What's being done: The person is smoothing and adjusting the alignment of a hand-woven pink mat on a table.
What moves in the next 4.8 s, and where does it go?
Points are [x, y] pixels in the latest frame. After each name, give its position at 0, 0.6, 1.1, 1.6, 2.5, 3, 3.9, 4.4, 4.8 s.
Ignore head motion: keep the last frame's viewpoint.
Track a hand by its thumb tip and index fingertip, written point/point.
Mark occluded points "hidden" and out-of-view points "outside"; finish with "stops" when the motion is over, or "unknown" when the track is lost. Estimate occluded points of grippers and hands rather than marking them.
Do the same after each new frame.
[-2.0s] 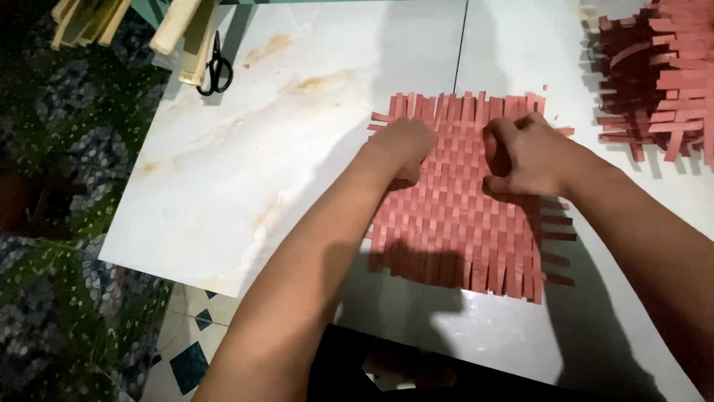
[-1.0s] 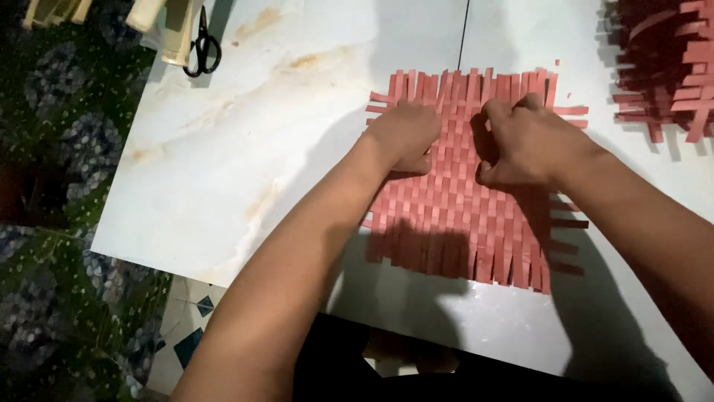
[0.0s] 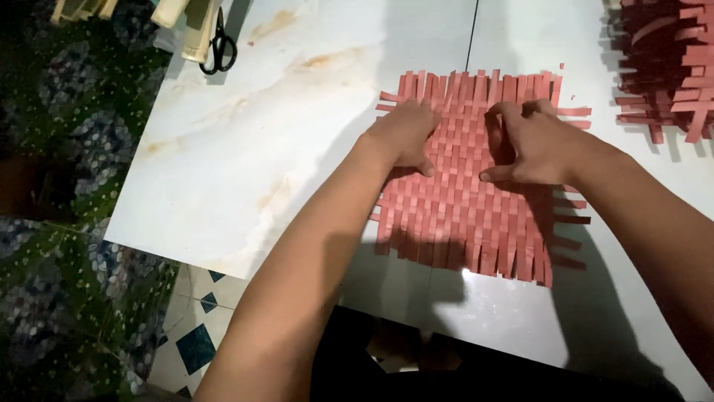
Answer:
left hand: [433, 180]/[432, 135] [424, 162]/[423, 153] [416, 155]/[421, 145] [426, 169]/[422, 150] [429, 173]/[423, 155] [430, 170]/[424, 156] [429, 194]/[418, 157] stops
right hand: [482, 181]/[493, 134] [480, 188]/[488, 126] [488, 182]/[496, 137] [483, 185]/[494, 134] [480, 187]/[488, 130] [479, 184]/[487, 130] [477, 180]/[484, 112] [469, 197]/[477, 106] [471, 197]/[479, 101]

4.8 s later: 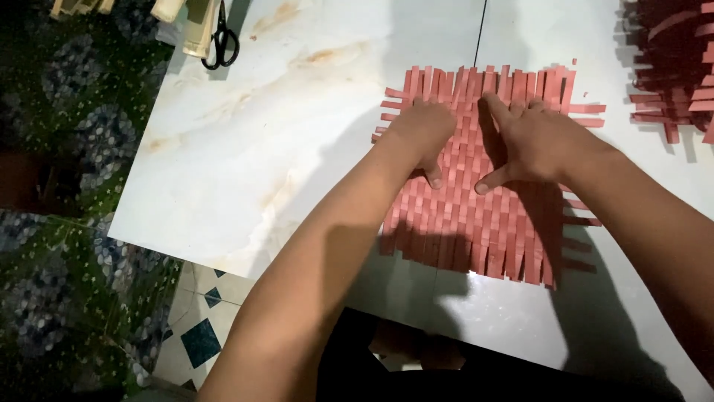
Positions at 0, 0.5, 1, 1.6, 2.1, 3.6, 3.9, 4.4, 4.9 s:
right hand: [477, 197]/[487, 99] [480, 198]/[487, 98] [478, 195]/[486, 98] [480, 196]/[489, 109] [524, 183]/[516, 103] [528, 184]/[508, 123] [540, 199]/[511, 111] [539, 197]/[507, 117] [544, 170]/[520, 117]

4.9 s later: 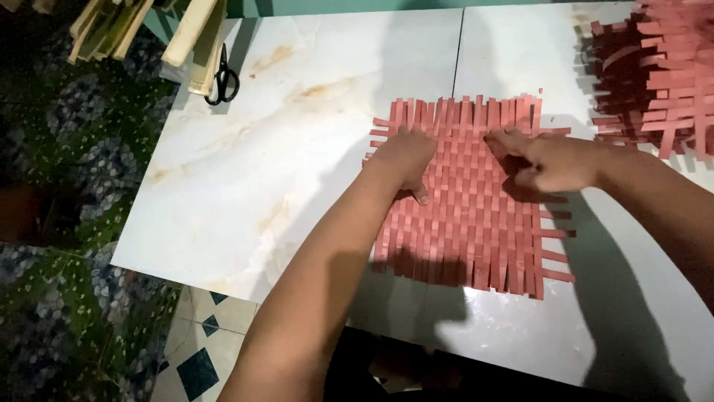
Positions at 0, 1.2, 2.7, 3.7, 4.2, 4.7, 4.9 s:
left hand: [419, 209]/[416, 170] [393, 158]/[426, 143] [396, 177]/[392, 176] [382, 170]/[392, 184] [382, 181]/[392, 165] [392, 183]/[392, 172] [389, 179]/[391, 174]
right hand: [518, 186]/[493, 140] [531, 160]/[486, 135] [535, 175]/[516, 160] [517, 190]/[518, 192] [528, 200]/[520, 171] [525, 196]/[519, 180] [519, 210]/[522, 186]

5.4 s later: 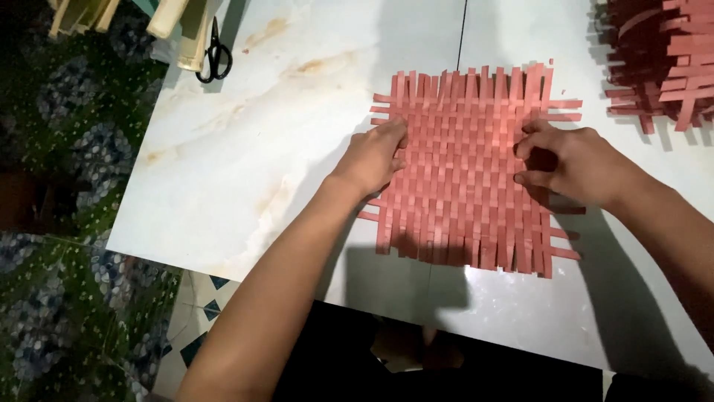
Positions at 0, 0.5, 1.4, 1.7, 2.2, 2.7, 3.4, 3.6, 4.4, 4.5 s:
left hand: [392, 158]/[396, 151] [399, 162]/[411, 145] [386, 191]/[403, 186] [386, 191]/[405, 185] [379, 183]/[396, 181] [393, 173]/[402, 180] [407, 195]/[410, 173] [398, 197]/[411, 175] [385, 213]/[387, 203] [388, 214]/[391, 197]
right hand: [526, 180]/[524, 158] [530, 185]/[524, 145] [493, 214]/[502, 174] [491, 211]/[503, 174] [536, 191]/[499, 154] [534, 216]/[505, 160] [517, 196]/[505, 160] [521, 207]/[504, 155] [498, 235]/[507, 177] [499, 229]/[509, 182]

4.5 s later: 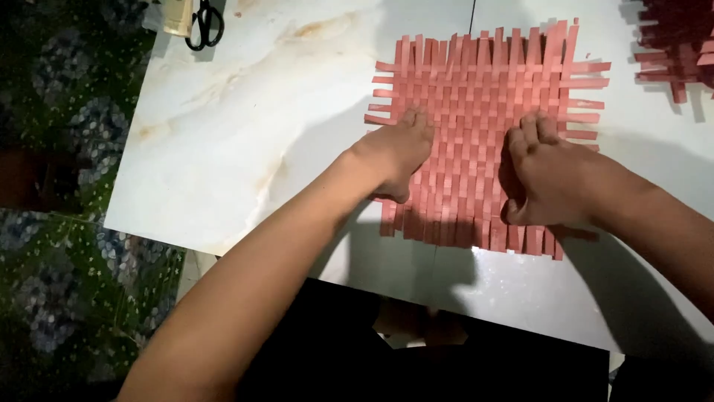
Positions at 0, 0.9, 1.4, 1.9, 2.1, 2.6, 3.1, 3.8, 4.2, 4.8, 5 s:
left hand: [392, 192]/[395, 174] [393, 158]/[410, 154] [398, 167]/[430, 134] [406, 215]/[433, 130] [404, 215]/[431, 127] [405, 212]/[433, 127] [396, 195]/[430, 125] [401, 182]/[430, 124] [399, 188]/[433, 127] [404, 208]/[429, 133] [407, 206]/[423, 143]
right hand: [511, 208]/[523, 157] [552, 171]/[517, 119] [538, 192]/[533, 159] [520, 226]/[535, 179] [521, 233]/[531, 183] [525, 223]/[533, 170] [526, 213]/[530, 167] [523, 198]/[521, 157] [521, 218]/[509, 130] [518, 215]/[514, 151] [518, 208]/[515, 153]

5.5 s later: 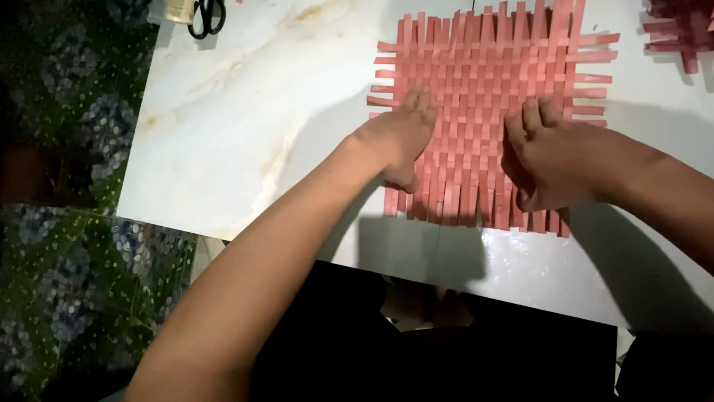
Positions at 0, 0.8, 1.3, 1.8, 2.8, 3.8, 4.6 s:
left hand: [406, 188]/[431, 109] [405, 187]/[397, 163] [443, 190]/[416, 160] [446, 190]/[425, 131] [412, 140]/[424, 126] [403, 178]/[435, 108] [432, 177]/[434, 109]
right hand: [524, 199]/[518, 132] [525, 192]/[511, 120] [492, 191]/[516, 138] [485, 193]/[517, 131] [545, 193]/[521, 113] [550, 185]/[514, 125] [532, 197]/[515, 118]

